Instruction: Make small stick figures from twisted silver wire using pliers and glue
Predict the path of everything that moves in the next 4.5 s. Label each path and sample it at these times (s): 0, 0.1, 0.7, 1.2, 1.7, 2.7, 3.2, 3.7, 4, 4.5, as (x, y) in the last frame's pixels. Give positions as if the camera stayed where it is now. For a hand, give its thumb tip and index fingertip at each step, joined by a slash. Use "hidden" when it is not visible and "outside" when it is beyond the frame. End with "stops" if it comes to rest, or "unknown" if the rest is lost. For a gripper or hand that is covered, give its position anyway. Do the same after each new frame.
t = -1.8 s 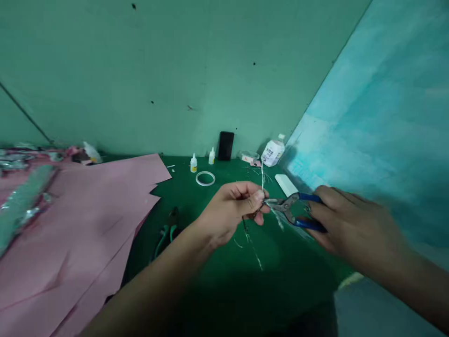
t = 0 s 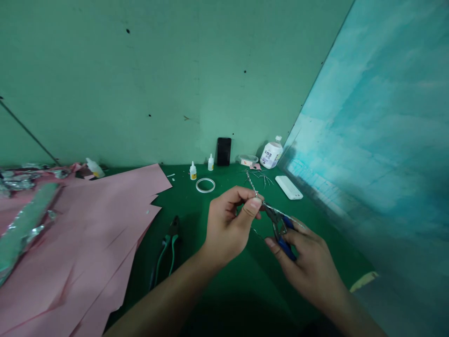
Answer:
blue-handled pliers: (279, 226) (280, 226) (285, 226) (289, 226) (290, 225) (291, 225) (284, 227) (307, 216) (295, 219) (296, 220)
twisted silver wire stick figure: (259, 202) (259, 203) (262, 203) (263, 204) (264, 203) (264, 205) (262, 204) (261, 200) (265, 206) (267, 211)
left hand: (261, 198)/(260, 204) (261, 196)/(261, 204) (265, 198)/(264, 208) (267, 198)/(266, 212) (267, 198)/(266, 213) (267, 201)/(268, 210) (263, 199)/(265, 206) (260, 198)/(263, 201) (267, 200)/(270, 207) (269, 202)/(274, 209)
right hand: (270, 238)/(283, 254) (271, 238)/(283, 246) (286, 236)/(292, 235) (288, 228)/(297, 236) (291, 228)/(297, 238) (290, 227)/(293, 231) (278, 237)/(283, 240) (297, 226)/(307, 231) (308, 219)/(311, 222) (305, 222)/(309, 226)

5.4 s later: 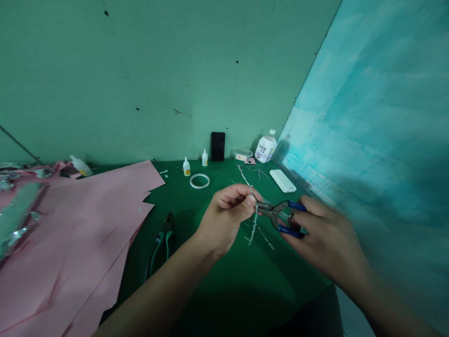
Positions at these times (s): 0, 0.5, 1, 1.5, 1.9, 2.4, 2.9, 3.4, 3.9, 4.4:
blue-handled pliers: (280, 214) (281, 214) (277, 219) (270, 221) (267, 221) (276, 218) (285, 207) (288, 208) (279, 206) (286, 209)
twisted silver wire stick figure: (255, 206) (255, 196) (255, 196) (255, 195) (252, 195) (246, 192) (252, 214) (254, 216) (252, 197) (250, 196)
left hand: (260, 196)/(258, 202) (258, 193)/(259, 197) (263, 195)/(261, 198) (259, 194)/(254, 200) (255, 192)/(250, 195) (247, 187)/(247, 191) (256, 194)/(259, 200) (261, 197)/(263, 210) (256, 190)/(254, 206) (253, 190)/(254, 204)
right hand: (281, 217)/(297, 233) (280, 224)/(298, 239) (273, 233)/(287, 246) (266, 238)/(283, 256) (258, 236)/(283, 260) (268, 233)/(285, 249) (291, 210)/(298, 215) (296, 210)/(300, 217) (287, 212)/(298, 222) (287, 215)/(297, 220)

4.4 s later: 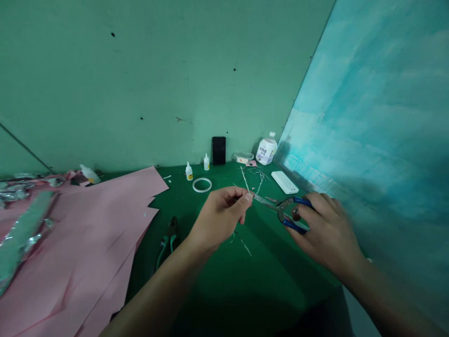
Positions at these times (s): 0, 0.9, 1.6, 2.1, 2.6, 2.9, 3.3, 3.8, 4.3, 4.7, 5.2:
blue-handled pliers: (287, 211) (292, 210) (293, 212) (292, 215) (297, 215) (237, 226) (231, 225) stops
twisted silver wire stick figure: (250, 198) (259, 205) (260, 206) (260, 208) (247, 193) (239, 191) (227, 182) (215, 175) (218, 175) (224, 189) (240, 220)
left hand: (253, 192)/(255, 205) (261, 204)/(261, 214) (262, 207)/(260, 217) (258, 207)/(256, 222) (246, 191)/(246, 200) (235, 190)/(238, 194) (224, 182)/(227, 184) (216, 173)/(218, 179) (221, 177)/(223, 172) (220, 192)/(224, 189) (227, 220)/(231, 220)
right hand: (288, 216)/(298, 221) (302, 213)/(310, 212) (303, 214)/(313, 219) (302, 212)/(313, 222) (285, 227)/(303, 229) (236, 243)/(245, 235) (229, 187)/(227, 182) (219, 176)/(220, 178) (224, 173)/(222, 173) (241, 193)/(234, 177) (248, 213)/(248, 215)

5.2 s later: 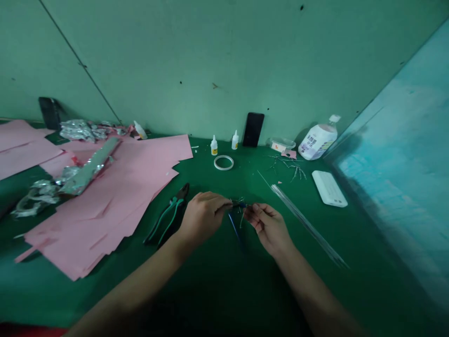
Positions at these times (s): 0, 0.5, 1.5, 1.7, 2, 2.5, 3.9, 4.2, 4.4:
twisted silver wire stick figure: (242, 209) (236, 211) (240, 215) (244, 212) (253, 210) (250, 208) (251, 208) (251, 207) (260, 202)
left hand: (227, 203)/(232, 205) (239, 222)/(243, 222) (247, 228)/(247, 237) (245, 230)/(246, 238) (240, 223)/(244, 226) (237, 221)/(240, 229) (245, 224)/(249, 220) (242, 221)/(245, 219) (238, 217)/(235, 215)
right hand: (254, 205)/(254, 207) (243, 216)/(241, 214) (248, 217)/(243, 213) (242, 222)/(239, 222) (245, 215)/(242, 215) (243, 220)/(242, 214) (247, 214)/(248, 216) (247, 214)/(249, 215) (253, 208)/(255, 211)

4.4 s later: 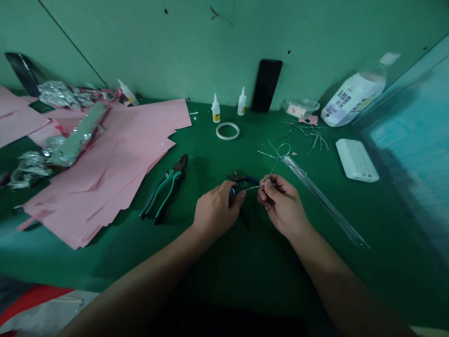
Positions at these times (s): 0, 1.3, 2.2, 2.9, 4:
blue-handled pliers: (240, 185) (163, 173) (230, 186) (228, 185) (215, 192)
left hand: (243, 191)/(239, 189) (181, 173)/(189, 177) (184, 184)/(215, 131) (186, 192)/(213, 157) (184, 187)/(197, 167)

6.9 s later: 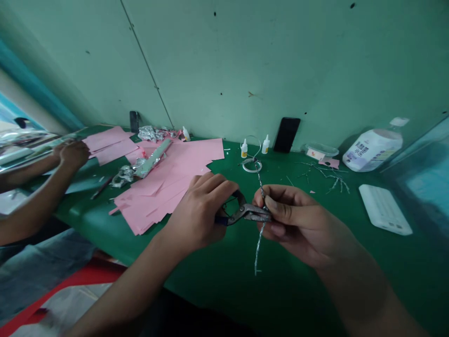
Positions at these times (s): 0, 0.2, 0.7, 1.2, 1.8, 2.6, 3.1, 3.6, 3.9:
blue-handled pliers: (239, 211) (238, 210) (231, 200) (234, 205) (237, 206) (241, 204) (241, 208) (239, 209) (237, 208)
twisted silver wire stick figure: (262, 196) (263, 195) (269, 184) (261, 191) (263, 187) (269, 184) (267, 184) (258, 189) (255, 191)
left hand: (216, 213)/(237, 197) (216, 211)/(234, 200) (214, 212)/(231, 191) (214, 214)/(232, 194) (221, 214)/(235, 194) (230, 212)/(237, 196) (230, 217)/(237, 201) (224, 220)/(232, 203) (224, 211)/(229, 202)
right hand: (263, 198)/(265, 207) (262, 199)/(264, 207) (265, 187)/(265, 194) (261, 196)/(260, 194) (261, 189)/(261, 195) (258, 186)/(262, 195) (259, 189)/(258, 198) (255, 191)/(256, 199) (254, 193)/(253, 203)

